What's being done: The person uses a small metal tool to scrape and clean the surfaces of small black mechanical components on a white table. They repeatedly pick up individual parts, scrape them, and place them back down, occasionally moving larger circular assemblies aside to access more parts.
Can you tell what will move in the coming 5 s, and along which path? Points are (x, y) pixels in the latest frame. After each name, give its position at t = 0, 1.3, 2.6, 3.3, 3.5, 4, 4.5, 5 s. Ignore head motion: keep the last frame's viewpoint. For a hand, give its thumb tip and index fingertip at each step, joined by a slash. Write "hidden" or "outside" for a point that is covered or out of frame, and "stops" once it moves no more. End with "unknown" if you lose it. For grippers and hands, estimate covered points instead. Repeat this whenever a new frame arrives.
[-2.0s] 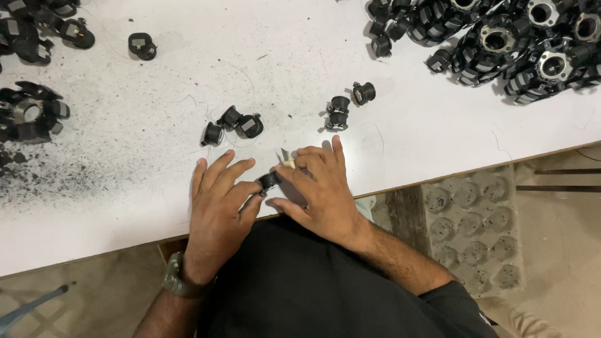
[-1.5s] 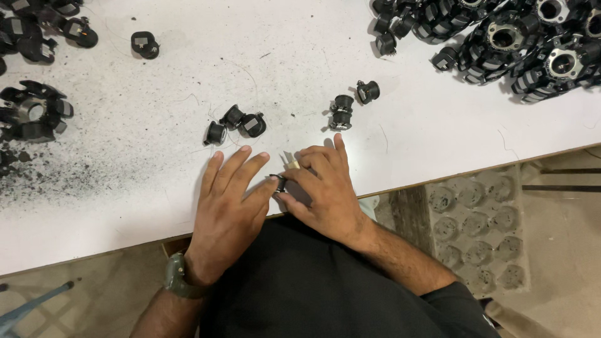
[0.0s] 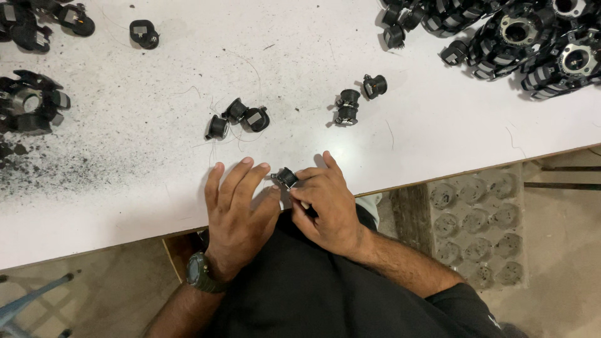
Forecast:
small metal scraping blade: (298, 195) (314, 184) (311, 168) (307, 171) (307, 171) (305, 174) (299, 179) (312, 214)
small black coil bobbin: (286, 177) (289, 181) (298, 195) (292, 191) (290, 191) (289, 193) (286, 202) (299, 189)
left hand: (274, 191)/(275, 192) (279, 197)/(269, 168) (281, 210)/(292, 181) (270, 202)/(268, 202) (267, 205)/(260, 204) (268, 203)/(268, 204) (265, 208)/(262, 203) (287, 201)/(280, 201)
right hand: (296, 201)/(295, 194) (310, 197)/(299, 187) (296, 205)/(304, 180) (287, 208)/(300, 184) (286, 208)/(299, 183) (284, 208)/(296, 184) (285, 218)/(291, 190) (306, 216)/(309, 209)

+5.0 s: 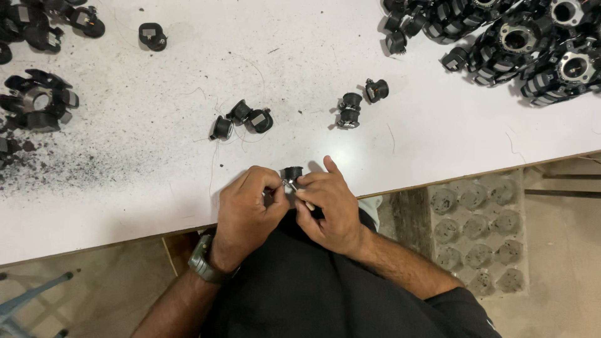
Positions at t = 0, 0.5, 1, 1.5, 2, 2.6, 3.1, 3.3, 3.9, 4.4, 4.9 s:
small metal scraping blade: (303, 199) (316, 174) (296, 165) (297, 154) (299, 155) (303, 193) (299, 193) (298, 192) (293, 189) (292, 186) (302, 154)
small black coil bobbin: (292, 176) (303, 152) (325, 118) stops
small black coil bobbin: (222, 128) (222, 128) (267, 169) (284, 171) stops
left hand: (281, 187)/(275, 186) (269, 158)/(262, 156) (271, 182)/(260, 165) (275, 200)/(280, 185) (275, 185)/(279, 174) (275, 181)/(271, 180) (276, 186)/(275, 187) (279, 184)/(278, 183) (274, 183)/(273, 178) (270, 184)/(269, 174) (269, 176)/(268, 167)
right hand: (298, 201)/(301, 193) (310, 172)/(310, 165) (300, 191)/(289, 179) (287, 193)/(288, 161) (287, 187)/(290, 163) (301, 197)/(301, 186) (295, 195)/(295, 188) (294, 195)/(295, 189) (298, 197)/(295, 194) (297, 196)/(290, 190) (287, 186)/(293, 164)

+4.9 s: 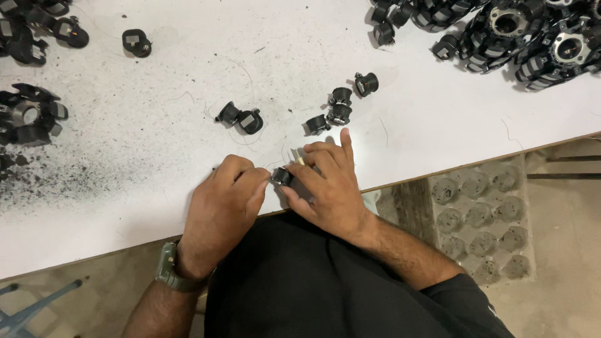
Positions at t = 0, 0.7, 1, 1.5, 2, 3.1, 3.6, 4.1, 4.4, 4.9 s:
small metal scraping blade: (299, 159) (296, 162) (297, 161) (296, 197) (328, 158) (297, 160) (302, 157) (297, 196) stops
small black coil bobbin: (282, 177) (280, 180) (281, 180) (284, 178) (313, 138) (320, 130) stops
small black coil bobbin: (228, 114) (228, 114) (228, 114) (228, 114) (228, 114) (280, 180) stops
left hand: (266, 182)/(265, 174) (267, 182)/(266, 179) (263, 187)/(261, 185) (272, 190)/(266, 190) (268, 142)/(242, 110) (262, 208)/(281, 185) (271, 197)/(268, 191) (274, 196)/(272, 189) (276, 196)/(273, 193) (272, 191)/(269, 183)
right hand: (285, 192)/(290, 170) (285, 195)/(285, 172) (287, 195)/(288, 172) (294, 202)/(293, 192) (322, 164)/(320, 155) (287, 195)/(295, 175) (285, 197)/(296, 172) (297, 203)/(293, 193) stops

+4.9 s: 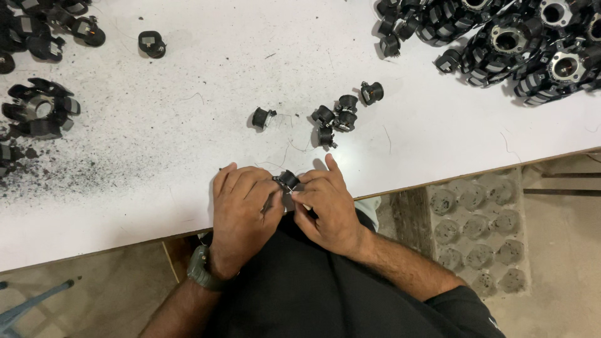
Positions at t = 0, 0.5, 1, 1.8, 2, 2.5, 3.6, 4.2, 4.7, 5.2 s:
small metal scraping blade: (298, 195) (294, 196) (302, 161) (301, 165) (303, 164) (302, 202) (296, 164) (247, 261) (305, 154) (307, 162)
small black coil bobbin: (287, 180) (287, 181) (287, 178) (289, 183) (286, 182) (291, 182) (372, 128) stops
small black coil bobbin: (260, 117) (260, 117) (260, 117) (260, 117) (260, 117) (260, 117) (212, 143) (159, 172) (292, 173) (293, 175)
left hand: (276, 194)/(274, 186) (276, 194)/(276, 188) (271, 188)/(270, 168) (277, 190)/(275, 182) (272, 188)/(267, 185) (277, 192)/(272, 191) (221, 154)/(213, 134) (170, 182)/(153, 161) (284, 187)/(292, 151) (278, 186)/(280, 177)
right hand: (298, 204)/(296, 197) (294, 202)/(291, 199) (292, 194)/(297, 169) (290, 198)/(295, 176) (290, 198)/(293, 176) (296, 205)/(296, 196) (299, 174)/(294, 157) (260, 262)/(256, 258) (294, 194)/(299, 164) (291, 191)/(299, 167)

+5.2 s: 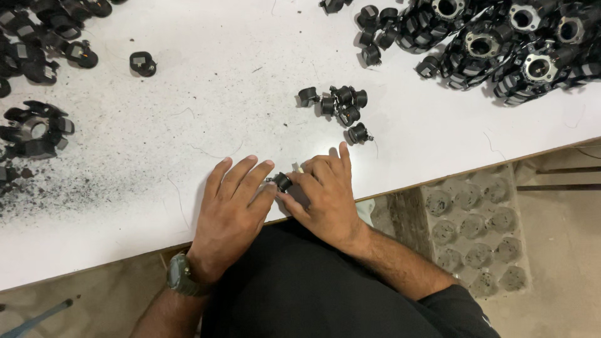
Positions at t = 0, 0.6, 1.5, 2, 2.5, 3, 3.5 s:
small metal scraping blade: (298, 169) (290, 199) (287, 206) (285, 199) (299, 162) (296, 168) (292, 168)
left hand: (270, 195)/(271, 185) (269, 199)/(269, 193) (269, 197)/(269, 191) (268, 199)/(269, 190) (266, 193)/(262, 170) (263, 198)/(263, 190) (261, 195)/(258, 195)
right hand: (283, 198)/(290, 175) (290, 206)/(290, 197) (286, 212)/(287, 209) (288, 208)/(284, 204) (285, 202)/(291, 172) (281, 202)/(285, 179) (283, 203)/(285, 180)

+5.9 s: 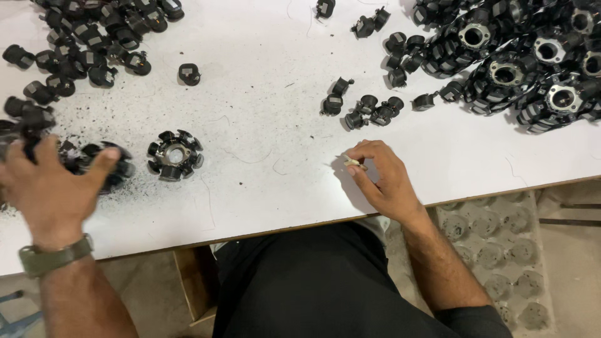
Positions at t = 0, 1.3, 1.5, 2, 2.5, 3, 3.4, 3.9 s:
small metal scraping blade: (352, 161) (323, 163) (321, 161) (326, 162) (325, 205) stops
black circular stator with metal hub: (103, 167) (294, 193) (295, 193) (299, 195) stops
left hand: (116, 155)/(49, 142) (302, 204)/(289, 189) (301, 195)/(291, 192) (303, 209)/(302, 188) (299, 198)/(297, 188) (297, 198)/(298, 188) (303, 195)/(299, 187) (299, 197)/(296, 194)
right hand: (351, 167)/(353, 155) (314, 186)/(315, 172) (314, 184)/(313, 170) (324, 183)/(322, 170) (318, 205)/(317, 194) stops

